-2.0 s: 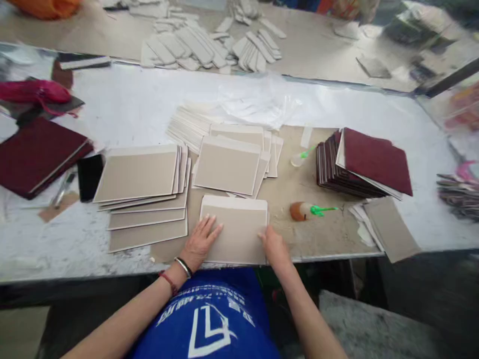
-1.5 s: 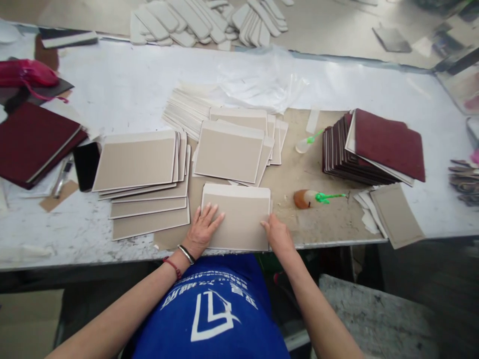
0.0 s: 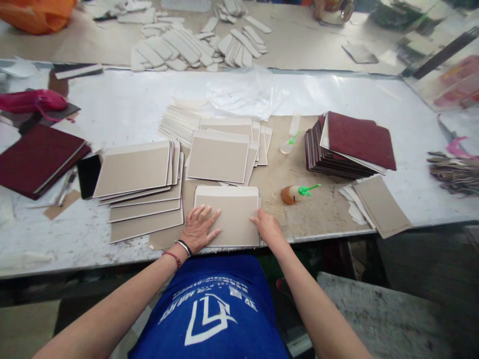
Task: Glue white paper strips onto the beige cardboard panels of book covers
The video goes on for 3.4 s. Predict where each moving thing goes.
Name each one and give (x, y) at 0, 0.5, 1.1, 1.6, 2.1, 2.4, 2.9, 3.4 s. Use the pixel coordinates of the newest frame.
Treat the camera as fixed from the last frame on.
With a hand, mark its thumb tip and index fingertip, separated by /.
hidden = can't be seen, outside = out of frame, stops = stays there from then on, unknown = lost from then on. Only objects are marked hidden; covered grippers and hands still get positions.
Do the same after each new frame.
left hand: (218, 230)/(220, 213) (220, 232)/(220, 213) (221, 234)/(224, 215) (222, 233)/(224, 215) (221, 233)/(224, 214) (221, 233)/(224, 214) (219, 230)/(224, 212) (194, 218)/(191, 209)
right hand: (254, 219)/(257, 217) (254, 219)/(257, 219) (254, 219)/(258, 219) (254, 219)/(258, 219) (253, 219)/(257, 219) (254, 217)/(258, 219) (229, 218)/(229, 202) (253, 219)/(254, 210)

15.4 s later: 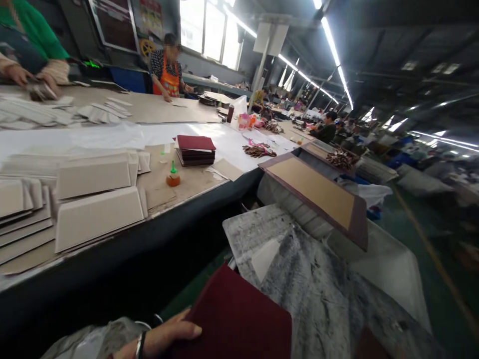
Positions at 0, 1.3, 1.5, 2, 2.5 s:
maroon book cover with white lining: (236, 321) (266, 278) (268, 278) (223, 249) (157, 205)

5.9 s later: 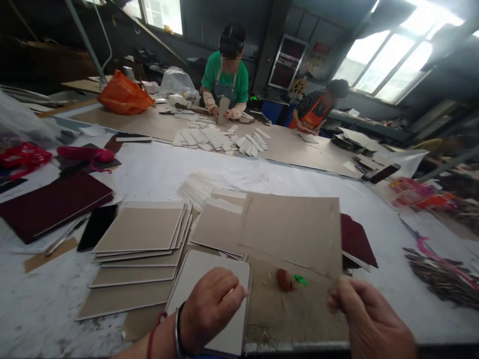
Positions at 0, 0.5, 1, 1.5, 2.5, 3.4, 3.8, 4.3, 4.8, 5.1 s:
beige cardboard panel: (292, 239) (211, 228) (243, 195) (223, 192) (208, 292) (209, 299) stops
left hand: (246, 293)/(249, 299) (200, 271)/(210, 264) (200, 223)/(206, 218) (200, 233)/(200, 233) (168, 307)/(166, 313) (169, 320)/(163, 330) stops
right hand: (344, 288)/(340, 289) (260, 256)/(260, 266) (285, 244)/(261, 257) (218, 246)/(207, 251) (246, 311)/(250, 330) (243, 319)/(240, 331) stops

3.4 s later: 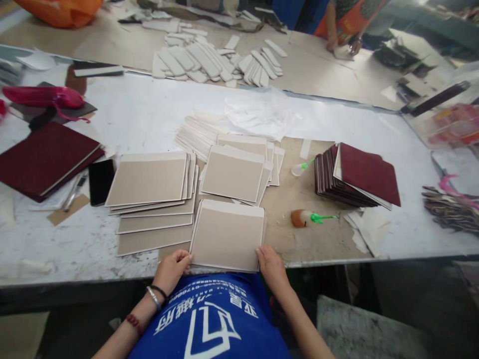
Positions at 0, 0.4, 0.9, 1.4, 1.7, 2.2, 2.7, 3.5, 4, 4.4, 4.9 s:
left hand: (194, 255)/(191, 261) (195, 254)/(191, 261) (194, 253)/(192, 261) (194, 253)/(192, 260) (194, 254)/(192, 261) (195, 256)/(191, 262) (194, 254)/(192, 261) (186, 259)/(208, 243) (209, 258)/(210, 243) (193, 252)/(210, 241) (198, 249)/(210, 241)

